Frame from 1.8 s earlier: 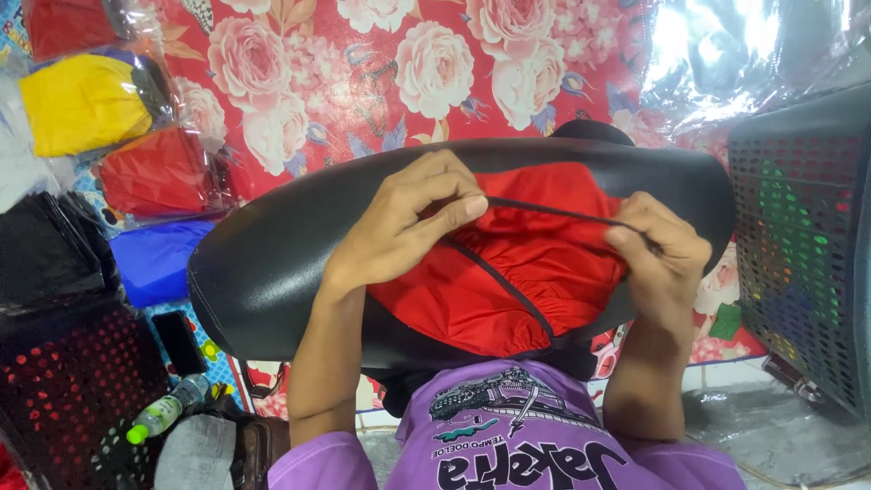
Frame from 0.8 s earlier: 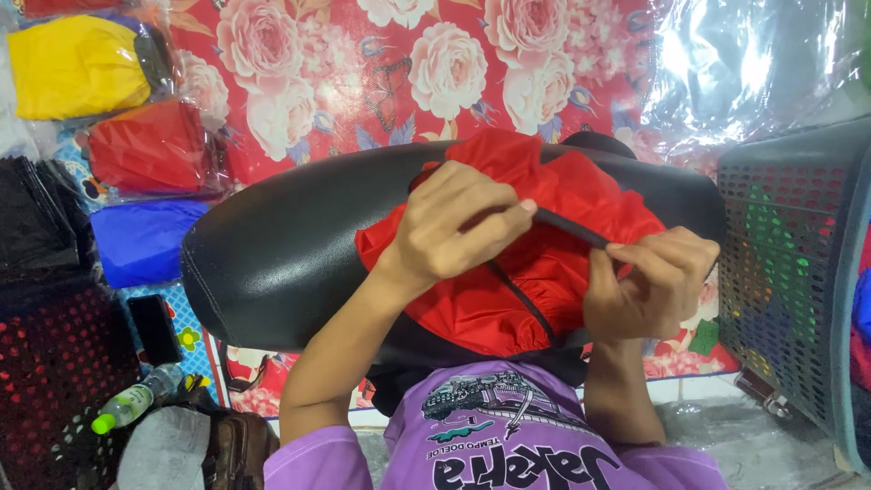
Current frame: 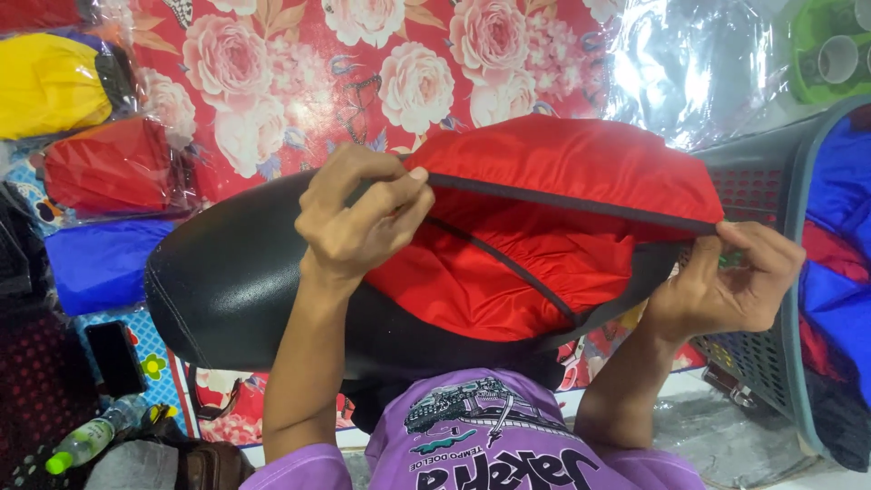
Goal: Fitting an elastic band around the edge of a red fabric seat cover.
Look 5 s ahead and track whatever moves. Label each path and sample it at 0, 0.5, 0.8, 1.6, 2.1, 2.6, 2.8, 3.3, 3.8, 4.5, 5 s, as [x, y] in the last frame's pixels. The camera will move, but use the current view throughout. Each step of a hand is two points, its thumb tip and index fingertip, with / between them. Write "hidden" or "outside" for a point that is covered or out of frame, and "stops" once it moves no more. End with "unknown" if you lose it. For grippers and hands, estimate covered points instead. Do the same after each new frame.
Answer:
red fabric seat cover with black elastic edge: [531, 225] [517, 240] [518, 244] [520, 233] [528, 236] [521, 227] [506, 232] [494, 240] [523, 242] [509, 240] [509, 232]
left hand: [424, 163]/[411, 187] [478, 199]/[490, 181] [478, 217]/[466, 228] [413, 167]/[455, 176] [422, 194]/[446, 178] [518, 220]/[530, 225] [494, 204]/[503, 207] [458, 180]/[471, 188] [488, 220]/[484, 202] [477, 189]/[475, 204] [437, 178]/[466, 171]
right hand: [717, 232]/[725, 231] [584, 230]/[594, 214] [606, 235]/[603, 252] [631, 252]/[633, 268] [644, 260]/[647, 266] [592, 245]/[605, 253] [562, 225]/[571, 238] [570, 224]/[570, 222] [649, 220]/[653, 226] [596, 224]/[582, 246] [596, 221]/[594, 234]

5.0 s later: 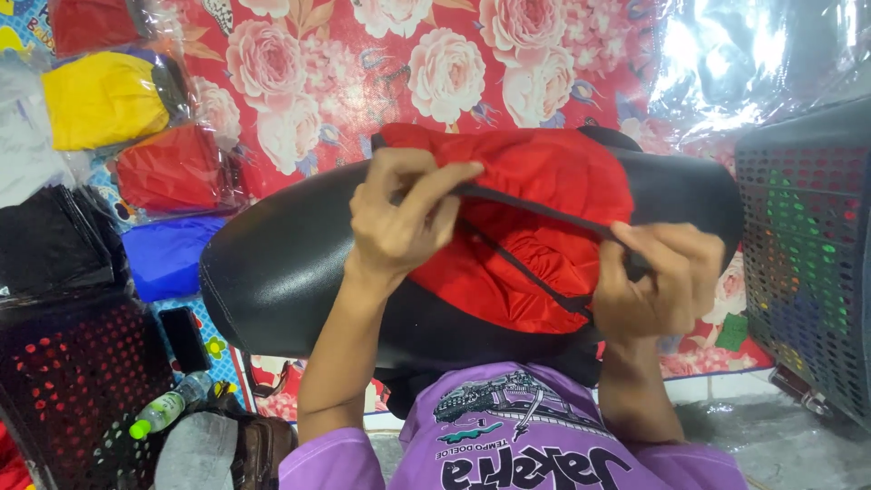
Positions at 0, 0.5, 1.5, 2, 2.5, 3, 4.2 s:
red fabric seat cover with black elastic edge: [524, 229] [504, 209] [545, 229] [517, 284] [506, 269] stops
left hand: [447, 175]/[475, 167] [505, 208]/[510, 208] [458, 286]/[439, 267] [440, 216]/[409, 239] [474, 203]/[478, 197] [468, 182]/[457, 204] [546, 246]/[539, 250]
right hand: [624, 215]/[620, 229] [527, 252]/[552, 232] [743, 290]/[771, 315] [653, 234]/[648, 261] [561, 252]/[577, 211] [598, 227]/[619, 272] [602, 241]/[598, 255]

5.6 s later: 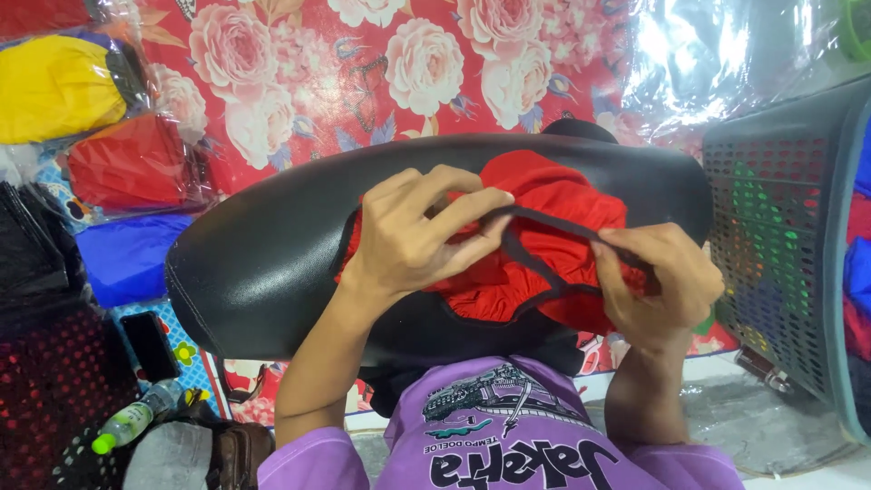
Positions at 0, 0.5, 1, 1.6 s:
red fabric seat cover with black elastic edge: [524, 248] [552, 235] [550, 232] [519, 235]
left hand: [505, 202]/[499, 200] [499, 196]/[479, 211] [502, 202]/[484, 206] [498, 213]/[495, 225]
right hand: [601, 233]/[609, 238] [713, 201]/[690, 220] [707, 205]/[686, 215] [601, 228]/[596, 244]

